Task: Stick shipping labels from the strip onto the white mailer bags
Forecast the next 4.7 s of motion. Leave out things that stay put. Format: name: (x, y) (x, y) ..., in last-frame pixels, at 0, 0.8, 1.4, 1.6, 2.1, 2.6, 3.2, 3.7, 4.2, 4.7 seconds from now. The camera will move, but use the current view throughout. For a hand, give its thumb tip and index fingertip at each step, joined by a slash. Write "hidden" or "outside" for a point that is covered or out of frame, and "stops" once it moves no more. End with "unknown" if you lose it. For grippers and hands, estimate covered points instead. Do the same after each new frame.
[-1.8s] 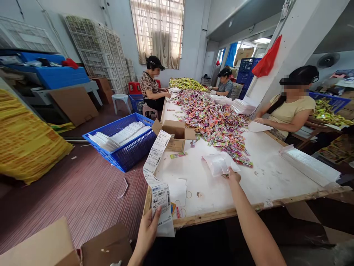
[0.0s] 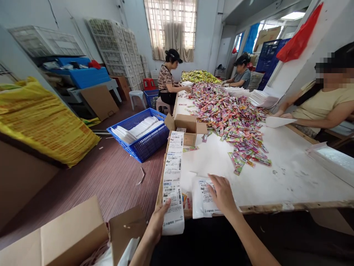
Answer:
right hand: (205, 188)/(205, 178) (196, 196)/(199, 181) (202, 193)/(203, 181) (221, 190)/(229, 183) (226, 193)/(226, 192) (307, 218)/(318, 226) (212, 191)/(212, 190) (208, 192)/(207, 191) (209, 191)/(210, 185) (208, 192)/(210, 181)

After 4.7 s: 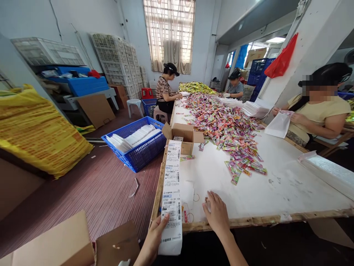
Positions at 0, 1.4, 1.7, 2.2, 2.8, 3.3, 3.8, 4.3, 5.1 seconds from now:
long strip of shipping labels: (171, 194) (175, 192) (175, 188) (173, 189) (173, 188) (172, 189) (172, 189) (174, 191) (177, 178)
printed shipping label: (171, 217) (176, 214) (175, 208) (172, 211) (171, 209) (171, 209) (171, 211) (173, 222) (173, 208)
left hand: (171, 213)/(175, 212) (175, 216)/(175, 205) (174, 211)/(172, 199) (170, 212)/(168, 204) (168, 209)/(168, 204) (167, 210)/(165, 204) (167, 213)/(166, 207) (167, 234)/(169, 222) (169, 213)/(164, 207)
right hand: (206, 203)/(208, 192) (205, 202)/(210, 190) (205, 204)/(207, 194) (189, 202)/(188, 189) (196, 204)/(194, 192) (196, 202)/(194, 193) (197, 203)/(194, 195) (199, 213)/(201, 203) (200, 227)/(199, 213)

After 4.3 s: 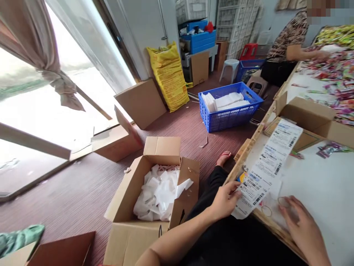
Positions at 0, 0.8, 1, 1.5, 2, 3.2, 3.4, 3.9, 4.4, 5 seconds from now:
long strip of shipping labels: (267, 167) (275, 157) (277, 159) (276, 159) (273, 165) (265, 160) (266, 160) (268, 159) stops
printed shipping label: (252, 191) (255, 180) (257, 181) (255, 181) (260, 186) (254, 181) stops
left hand: (242, 193)/(246, 187) (253, 181)/(244, 171) (257, 184)/(247, 173) (255, 181)/(246, 172) (254, 188)/(251, 180) (251, 183)/(245, 175) stops
right hand: (280, 208)/(283, 200) (283, 223)/(289, 211) (284, 227)/(292, 214) (285, 228)/(294, 215) (277, 217)/(280, 208) (267, 200)/(270, 190) (259, 192)/(268, 178) (349, 219)/(348, 213) outside outside

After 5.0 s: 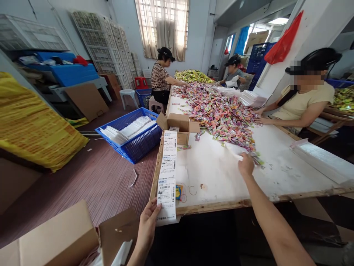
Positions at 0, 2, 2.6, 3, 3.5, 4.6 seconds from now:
long strip of shipping labels: (168, 174) (166, 176) (164, 175) (158, 173) (162, 172) (162, 173)
white mailer bag: (235, 151) (207, 185) stops
printed shipping label: (166, 199) (170, 201) (204, 195) (232, 191) (200, 187) (204, 187)
left hand: (162, 204)/(160, 199) (167, 197)/(169, 197) (163, 193)/(166, 189) (154, 193)/(157, 188) (162, 196)/(165, 192) (161, 200)/(160, 192)
right hand: (242, 162)/(239, 158) (200, 216)/(200, 228) (196, 208)/(187, 202) (226, 168)/(226, 171) (194, 193)/(195, 176) (210, 182)/(225, 175)

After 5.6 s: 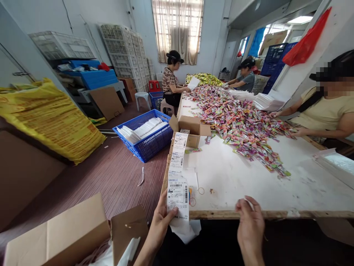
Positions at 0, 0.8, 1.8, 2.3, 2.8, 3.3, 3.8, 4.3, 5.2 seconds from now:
long strip of shipping labels: (177, 177) (184, 178) (185, 180) (182, 181) (171, 184) (175, 187) stops
printed shipping label: (178, 198) (191, 208) (184, 221) (186, 223) (208, 223) (231, 223) (226, 197) (224, 200) (213, 207)
left hand: (177, 207)/(169, 186) (186, 217)/(189, 212) (177, 203)/(186, 206) (182, 204)/(185, 208) (168, 195)/(169, 198) (172, 199)/(176, 202) (171, 200)/(175, 200) stops
right hand: (243, 200)/(247, 200) (200, 210)/(199, 203) (195, 221)/(193, 220) (195, 221)/(191, 224) unknown

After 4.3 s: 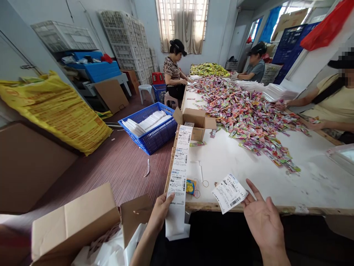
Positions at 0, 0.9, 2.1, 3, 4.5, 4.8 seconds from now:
long strip of shipping labels: (179, 180) (179, 178) (178, 178) (185, 176) (186, 169) (186, 169)
printed shipping label: (230, 193) (218, 199) (208, 179) (211, 191) (204, 206) (225, 197)
left hand: (176, 193)/(179, 191) (175, 193)/(179, 191) (174, 193)/(178, 191) (179, 195)/(174, 183) (194, 202)/(196, 199) (191, 200)/(192, 198)
right hand: (268, 193)/(247, 180) (237, 190)/(230, 186) (208, 166)/(213, 169) (224, 180)/(223, 181) (211, 207)/(213, 213) (232, 200)/(233, 205)

